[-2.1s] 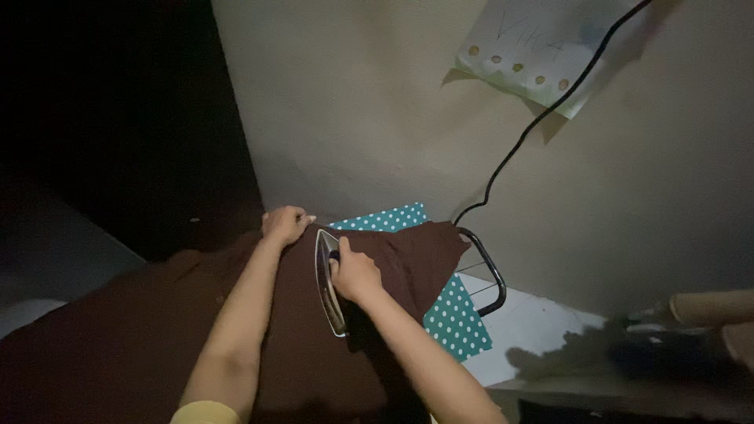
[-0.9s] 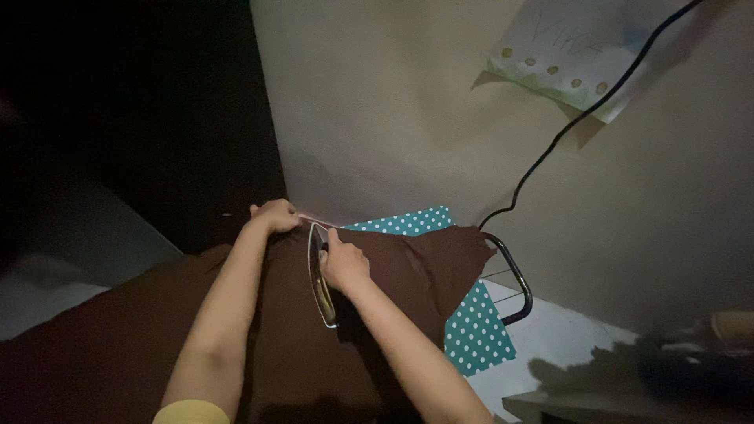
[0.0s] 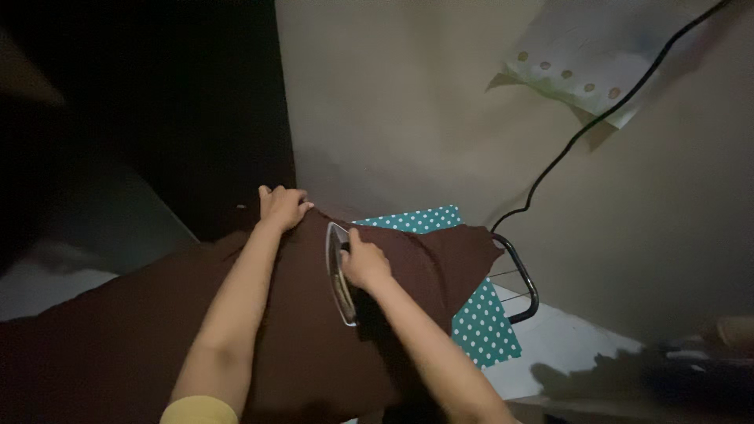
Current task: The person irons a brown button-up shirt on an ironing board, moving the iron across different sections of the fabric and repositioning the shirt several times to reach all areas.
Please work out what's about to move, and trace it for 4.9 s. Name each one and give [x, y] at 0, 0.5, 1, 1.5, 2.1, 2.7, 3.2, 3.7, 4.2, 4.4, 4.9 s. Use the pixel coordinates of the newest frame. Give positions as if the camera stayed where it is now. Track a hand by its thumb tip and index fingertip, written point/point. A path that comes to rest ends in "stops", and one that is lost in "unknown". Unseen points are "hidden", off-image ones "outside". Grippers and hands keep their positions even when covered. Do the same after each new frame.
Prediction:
black and silver clothes iron: [345, 276] [330, 254] [336, 250] [357, 249] [408, 268] [319, 277] [314, 325] [309, 270] [317, 296] [310, 276] [335, 273]
brown button-up shirt: [247, 330] [241, 329] [240, 334] [232, 339] stops
left hand: [310, 207]/[302, 205] [290, 216]/[296, 195] [289, 216]/[300, 204] [302, 232]/[304, 218] [271, 275]/[260, 260] [260, 287]/[252, 270] [260, 282]/[256, 271] [256, 286]/[250, 276] [252, 266]/[248, 259] [250, 267]/[244, 262] [265, 240]/[255, 233]
right hand: [343, 254]/[354, 233] [322, 228]/[328, 205] [332, 225]/[340, 208] [360, 223]/[367, 208] [407, 246]/[416, 229] [313, 250]/[323, 231] [308, 307]/[312, 277] [298, 252]/[300, 230] [303, 279]/[304, 260] [296, 264]/[296, 242] [323, 258]/[325, 240]

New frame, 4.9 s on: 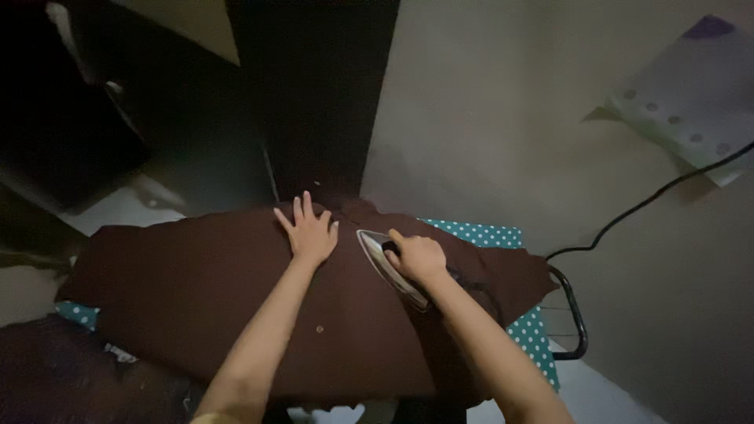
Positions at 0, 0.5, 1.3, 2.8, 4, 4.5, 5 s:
black and silver clothes iron: [396, 269] [392, 263] [368, 263] [383, 271] [383, 301] [468, 313] [394, 285]
left hand: [334, 223]/[326, 214] [331, 222]/[323, 215] [303, 262]/[288, 252] [317, 269]/[305, 253] [305, 271]/[301, 262] [350, 278]/[344, 265] [348, 255]/[336, 236]
right hand: [387, 252]/[392, 236] [384, 250]/[402, 238] [350, 252]/[370, 242] [369, 258]/[388, 248] [371, 284]/[393, 279] [464, 290]/[485, 290] [389, 268]/[406, 264]

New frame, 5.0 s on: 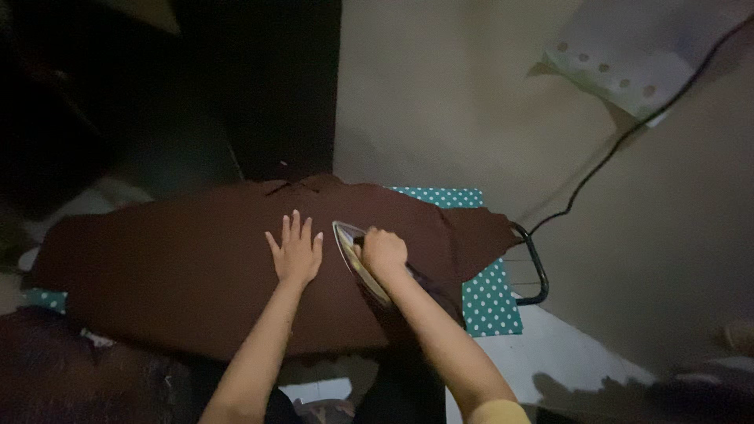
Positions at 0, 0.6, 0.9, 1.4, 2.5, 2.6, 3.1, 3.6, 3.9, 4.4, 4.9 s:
black and silver clothes iron: [365, 261] [417, 241] [414, 295] [509, 329] [519, 260] [524, 256] [539, 260] [531, 260] stops
brown button-up shirt: [273, 271] [273, 271] [273, 271] [273, 271] [318, 266] [317, 265] [292, 267] [268, 265] [261, 266] [259, 275] [266, 272]
left hand: [318, 236]/[305, 218] [319, 240]/[304, 221] [341, 244]/[330, 226] [431, 260]/[425, 244] [458, 222]/[460, 218] [470, 229]/[475, 228] [424, 251]/[420, 240] [295, 244]/[297, 223] [287, 262]/[296, 245] [364, 250]/[368, 235] [371, 238]/[362, 218]
right hand: [358, 245]/[376, 240] [413, 223]/[433, 225] [403, 278]/[425, 273] [497, 299]/[520, 306] [507, 236]/[523, 238] [509, 230]/[524, 233] [515, 251]/[537, 242] [403, 280]/[406, 270] [405, 318]/[405, 309] [436, 237]/[438, 230] [455, 243]/[465, 241]

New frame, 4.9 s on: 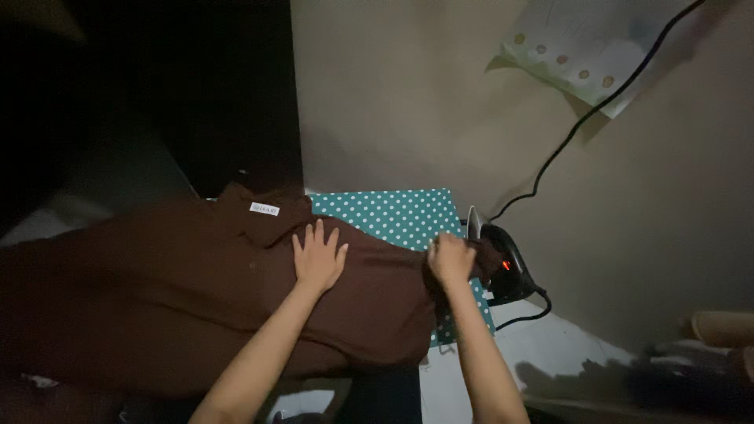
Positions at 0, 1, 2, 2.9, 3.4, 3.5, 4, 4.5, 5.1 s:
black and silver clothes iron: [501, 259] [497, 259] [396, 253] [349, 234] [403, 254] [411, 256] [372, 255] [365, 250] [356, 249]
left hand: [344, 247]/[334, 227] [332, 239]/[326, 220] [329, 242]/[324, 220] [286, 244]/[273, 233] [311, 204]/[286, 201] [317, 205]/[290, 200] [300, 194]/[294, 206] [313, 204]/[303, 212] [292, 188]/[286, 198]
right hand: [431, 244]/[440, 242] [496, 239]/[511, 238] [385, 245]/[408, 240] [337, 222]/[366, 225] [392, 237]/[421, 244] [400, 239]/[427, 245] [359, 244]/[388, 245] [351, 239]/[382, 242] [342, 236]/[370, 237]

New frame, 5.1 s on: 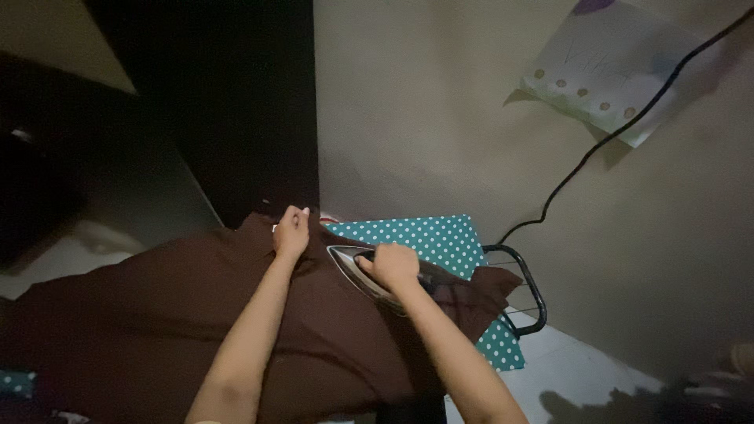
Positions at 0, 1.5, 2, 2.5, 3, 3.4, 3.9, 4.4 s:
black and silver clothes iron: [371, 276] [531, 357] [559, 334] [512, 295] [520, 292] stops
brown button-up shirt: [242, 326] [286, 312] [293, 310] [251, 320] [242, 320] [243, 320] [248, 318] [237, 323]
left hand: [307, 211]/[300, 220] [413, 254]/[411, 248] [377, 213]/[373, 205] [328, 212]/[318, 201] [297, 244]/[285, 239] [262, 211]/[257, 209] [301, 217]/[284, 188] [297, 277]/[281, 256]
right hand: [355, 260]/[383, 261] [506, 320]/[532, 337] [542, 301]/[562, 313] [500, 266]/[520, 275] [391, 268]/[410, 255] [455, 213]/[454, 219] [411, 214]/[425, 202] [428, 265]/[443, 269]

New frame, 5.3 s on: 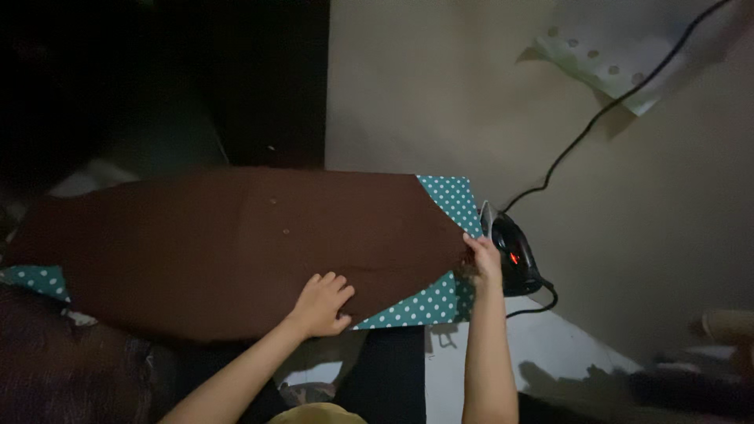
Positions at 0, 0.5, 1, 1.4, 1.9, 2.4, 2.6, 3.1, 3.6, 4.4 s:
black and silver clothes iron: [510, 250] [510, 250] [510, 250] [510, 250] [510, 250] [510, 250] [510, 250] [510, 250] [511, 250] [441, 212]
brown button-up shirt: [242, 253] [248, 254] [248, 251] [257, 257] [256, 246] stops
left hand: [346, 318]/[348, 295] [339, 321]/[346, 290] [334, 303]/[346, 296] [344, 344]/[338, 338] [348, 239]/[334, 208] [350, 245]/[334, 212] [359, 261]/[352, 224] [370, 251]/[362, 229] [375, 245]/[361, 212] [362, 241]/[341, 210]
right hand: [466, 235]/[470, 239] [462, 244]/[467, 242] [458, 243]/[471, 238] [466, 274]/[473, 268] [367, 224]/[386, 203] [405, 217]/[426, 200] [411, 229]/[434, 208] [487, 253]/[498, 238] [509, 228]/[524, 240] [435, 194]/[457, 203]

